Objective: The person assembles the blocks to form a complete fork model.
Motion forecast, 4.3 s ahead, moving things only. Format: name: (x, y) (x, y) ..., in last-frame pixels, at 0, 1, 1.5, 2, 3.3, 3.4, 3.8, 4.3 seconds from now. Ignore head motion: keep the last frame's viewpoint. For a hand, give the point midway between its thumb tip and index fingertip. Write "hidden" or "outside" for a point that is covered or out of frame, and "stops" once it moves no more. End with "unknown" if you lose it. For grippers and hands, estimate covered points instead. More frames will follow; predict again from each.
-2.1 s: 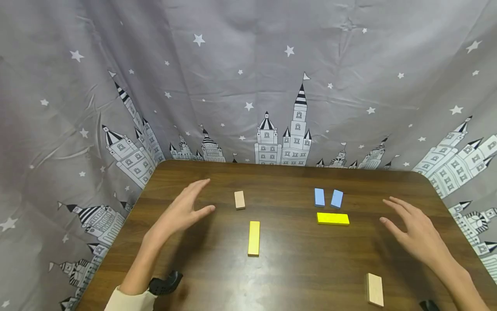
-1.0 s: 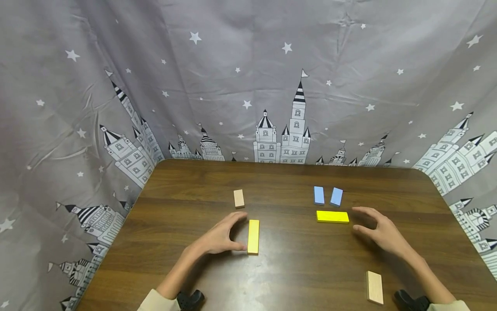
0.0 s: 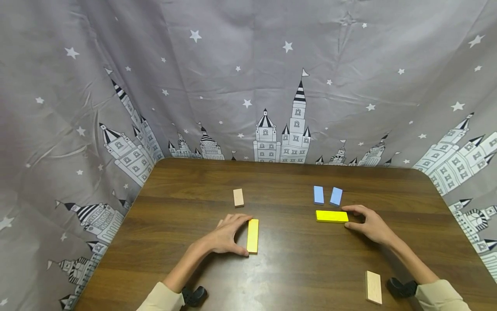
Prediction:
long yellow block: (253, 236) (259, 233) (278, 231) (286, 232) stops
long yellow block: (332, 216) (332, 216) (332, 216) (332, 216) (332, 216) (331, 216) (327, 215) (312, 208)
left hand: (242, 234) (249, 231) (267, 229) (275, 230) (276, 234) stops
right hand: (333, 215) (328, 216) (328, 216) (328, 216) (328, 215) (328, 216) (322, 215) (308, 209)

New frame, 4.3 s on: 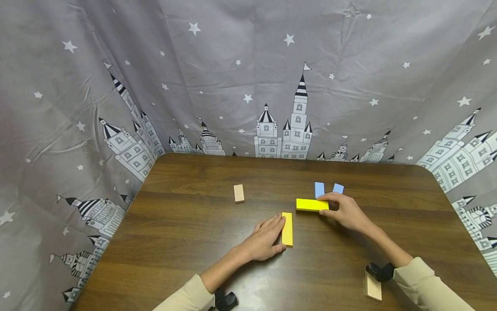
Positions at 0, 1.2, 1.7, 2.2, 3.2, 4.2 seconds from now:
long yellow block: (312, 205) (287, 205) stops
right hand: (308, 205) (284, 206) (284, 208) (284, 208) (289, 208) (340, 243)

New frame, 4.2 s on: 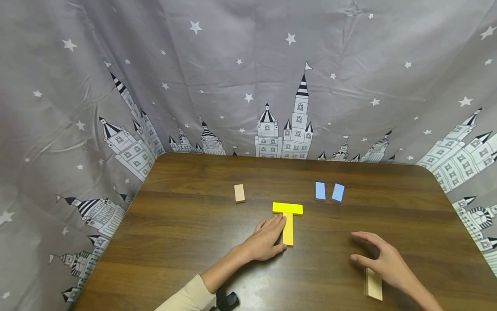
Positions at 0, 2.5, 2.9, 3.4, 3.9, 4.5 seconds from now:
plain wooden block: (374, 284) (367, 279) (355, 274) (329, 268) (310, 265) (296, 260)
right hand: (341, 244) (358, 277) (345, 273) (320, 267) (301, 263) (286, 259)

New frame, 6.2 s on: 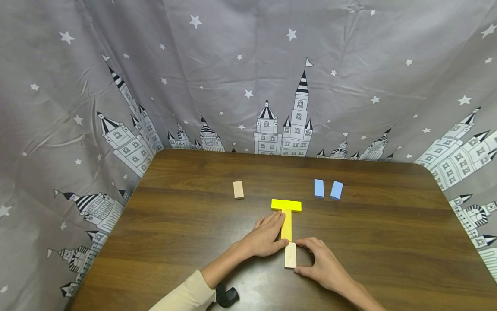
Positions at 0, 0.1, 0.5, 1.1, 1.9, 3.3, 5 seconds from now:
right hand: (284, 254) (284, 254) (282, 255) (282, 255) (279, 255) (306, 220) (307, 189)

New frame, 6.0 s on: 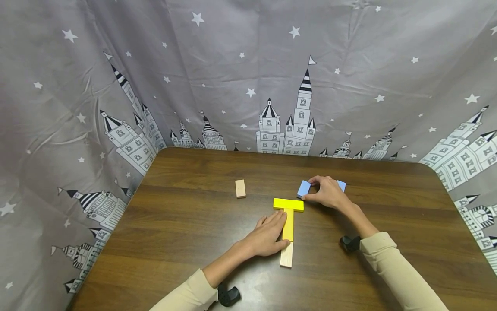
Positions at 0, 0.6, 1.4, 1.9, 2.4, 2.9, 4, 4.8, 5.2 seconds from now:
small blue block: (341, 187) (341, 187) (341, 187) (341, 187) (340, 188) (339, 189) (305, 180) (289, 186) (289, 186)
right hand: (296, 189) (295, 190) (294, 191) (293, 190) (305, 186) (329, 189) (298, 180) (282, 185) (281, 185)

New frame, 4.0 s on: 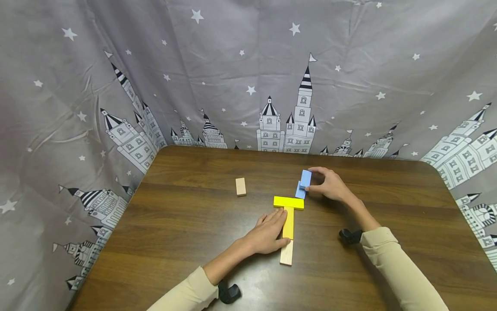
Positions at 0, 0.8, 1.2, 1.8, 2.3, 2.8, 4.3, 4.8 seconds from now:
small blue block: (305, 179) (290, 184) stops
right hand: (298, 179) (282, 184) (282, 183) (281, 186) (281, 186) (289, 179) (287, 195) (286, 196)

